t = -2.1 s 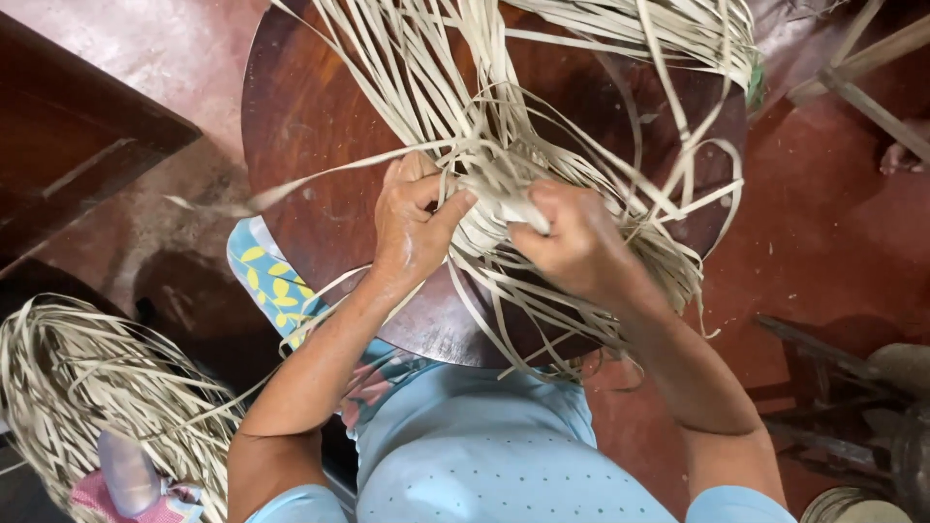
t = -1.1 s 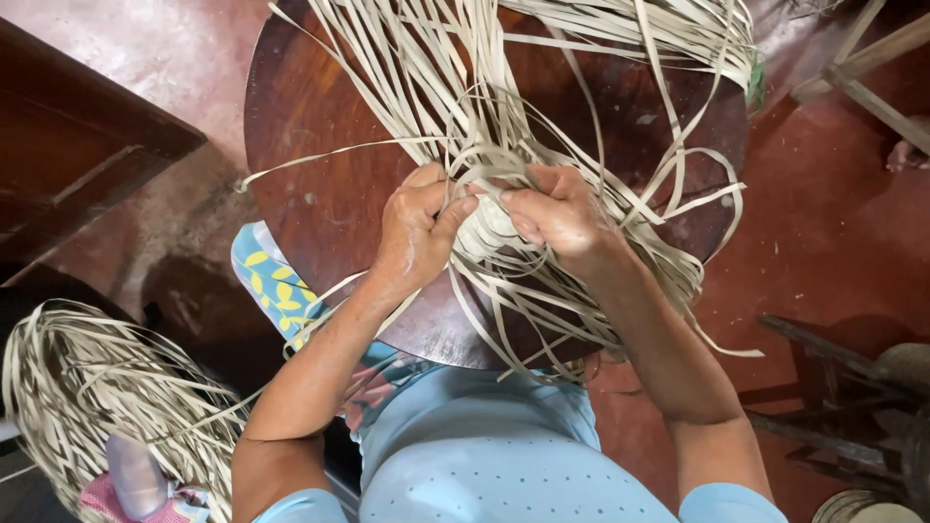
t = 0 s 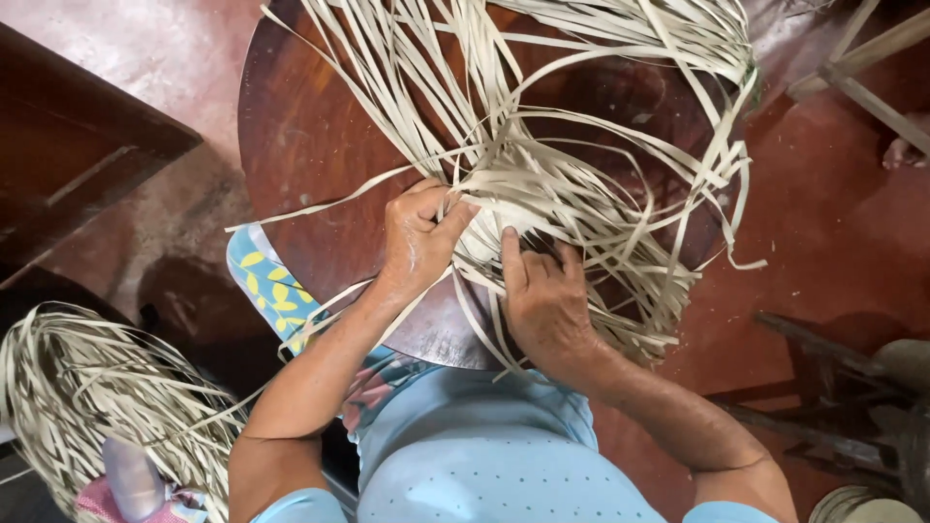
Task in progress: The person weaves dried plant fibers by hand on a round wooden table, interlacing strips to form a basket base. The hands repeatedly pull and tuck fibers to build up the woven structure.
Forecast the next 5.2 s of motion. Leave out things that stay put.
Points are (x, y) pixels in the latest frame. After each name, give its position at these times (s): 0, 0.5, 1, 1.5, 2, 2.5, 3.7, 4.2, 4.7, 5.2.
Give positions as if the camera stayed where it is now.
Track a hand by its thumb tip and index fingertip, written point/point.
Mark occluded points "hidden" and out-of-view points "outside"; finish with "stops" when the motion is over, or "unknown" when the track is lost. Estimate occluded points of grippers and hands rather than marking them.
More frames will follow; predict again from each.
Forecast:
left hand: (473, 202)/(451, 228) (474, 204)/(452, 230) (480, 202)/(472, 184) (410, 52)/(427, 67) (384, 137)/(375, 159) (442, 216)/(425, 228) (400, 271)/(412, 264) (441, 214)/(434, 208) (437, 217)/(439, 223) (434, 211)/(433, 227)
right hand: (495, 290)/(512, 228) (467, 285)/(507, 215) (512, 283)/(489, 240) (515, 281)/(492, 242) (515, 281)/(491, 235) (515, 277)/(492, 235) (431, 264)/(427, 250) (436, 258)/(431, 248) (450, 262)/(459, 261) (923, 283)/(906, 263)

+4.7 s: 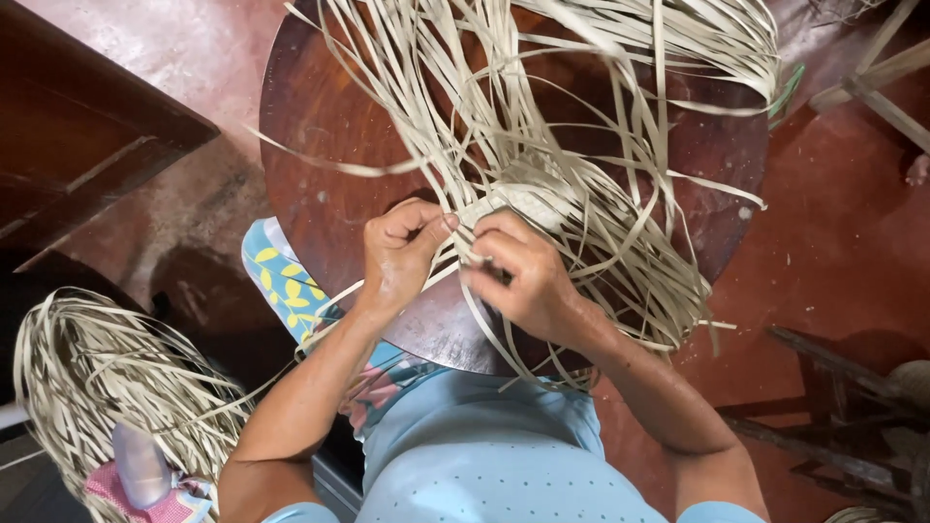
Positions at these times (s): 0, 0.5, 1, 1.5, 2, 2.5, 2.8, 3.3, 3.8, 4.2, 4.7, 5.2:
left hand: (454, 221)/(455, 226) (452, 214)/(449, 230) (468, 226)/(461, 247) (506, 192)/(491, 177) outside (380, 153)/(376, 157) (501, 207)/(485, 206) (496, 191)/(483, 188) (497, 193)/(485, 185) (488, 190)/(488, 192) (473, 302)/(461, 312) (447, 220)/(437, 223)
right hand: (465, 267)/(475, 266) outside (495, 308)/(524, 245) (503, 282)/(493, 268) (507, 296)/(493, 279) (511, 284)/(495, 265) (494, 303)/(490, 257) (510, 216)/(488, 183) (502, 209)/(503, 187) (436, 331)/(413, 284) (497, 258)/(503, 226) (502, 259)/(502, 235)

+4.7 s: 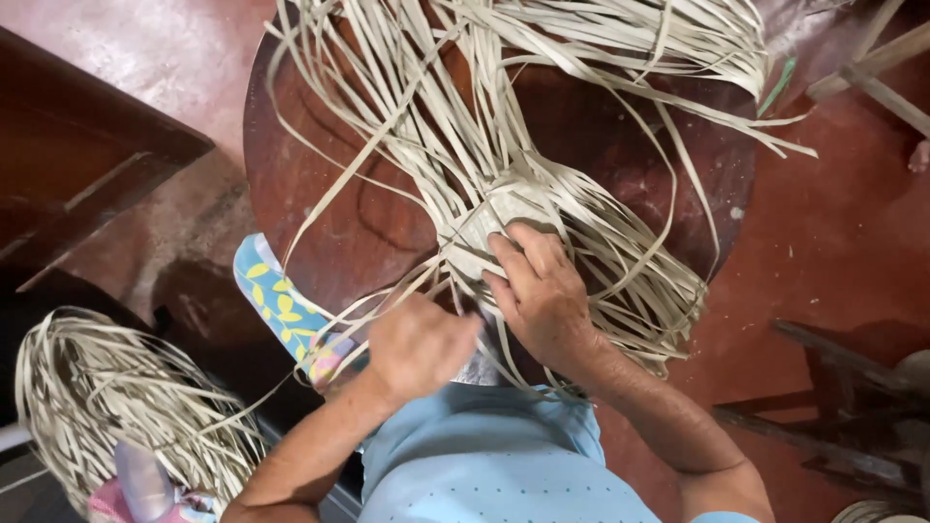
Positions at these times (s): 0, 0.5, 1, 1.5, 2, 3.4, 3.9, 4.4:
partly woven basket base with long pale fiber strips: (501, 227) (492, 229) (487, 229) (481, 228) (487, 230) (486, 242) stops
left hand: (462, 316)/(451, 326) (433, 235)/(424, 237) (431, 240)/(432, 246) (423, 220)/(427, 222) (441, 225)/(436, 235) (442, 235)/(445, 239) (449, 238)/(445, 241) (442, 227)/(447, 238)
right hand: (486, 269)/(491, 238) (492, 271)/(491, 247) (464, 262)/(450, 254) (438, 208)/(434, 219) (439, 205)/(436, 212) (472, 253)/(451, 247) (486, 228)/(452, 181) (473, 253)/(468, 256)

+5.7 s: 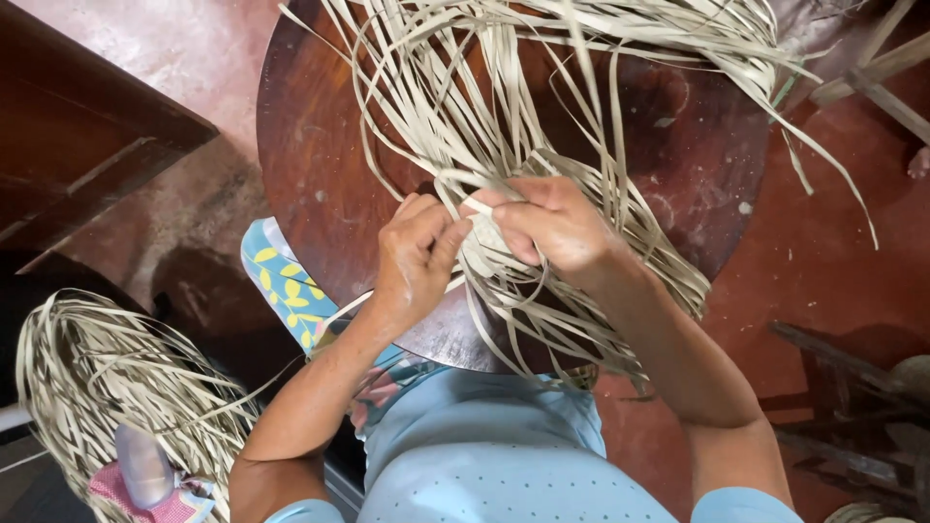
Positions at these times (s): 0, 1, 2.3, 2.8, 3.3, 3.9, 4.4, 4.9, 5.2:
left hand: (465, 220)/(453, 242) (464, 216)/(442, 245) (470, 213)/(474, 212) (478, 215)/(480, 214) (470, 211)/(478, 207) (474, 211)/(476, 217) (480, 204)/(476, 214) (480, 210)/(480, 211) (482, 208)/(484, 208)
right hand: (495, 206)/(502, 239) (479, 214)/(472, 209) (515, 234)/(526, 265) (505, 204)/(495, 194) (503, 196)/(492, 200) (474, 184)/(485, 199) (493, 253)/(532, 255) (503, 229)/(551, 242) (501, 232)/(516, 240)

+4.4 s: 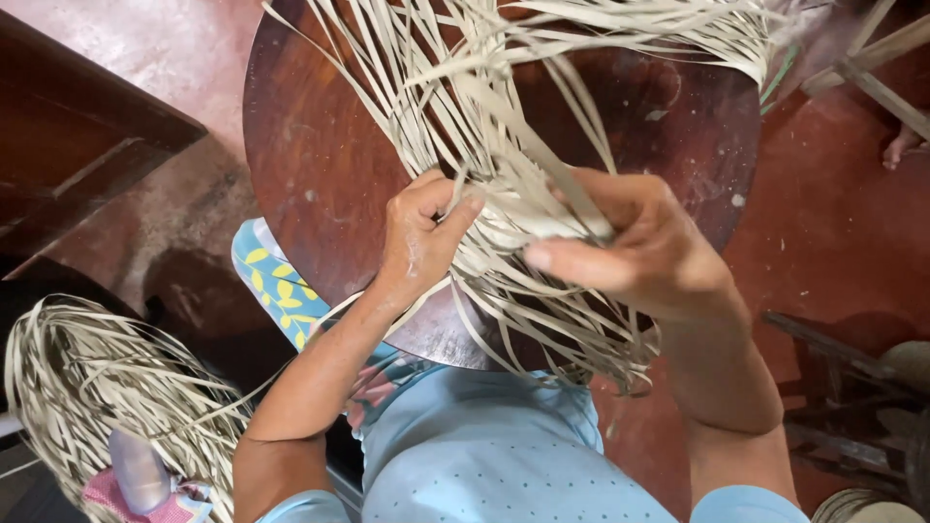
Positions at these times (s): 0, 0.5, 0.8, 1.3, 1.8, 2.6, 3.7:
left hand: (473, 201)/(469, 210) (473, 206)/(473, 207) (475, 204)/(477, 204) (488, 210)/(483, 212) (473, 199)/(452, 233) (487, 184)/(495, 191) (334, 64)/(352, 86)
right hand: (486, 250)/(526, 251) (496, 226)/(545, 237) (494, 229)/(509, 236) (504, 206)/(506, 221) (500, 207)/(490, 189) (605, 399)/(592, 393) (529, 262)/(524, 274)

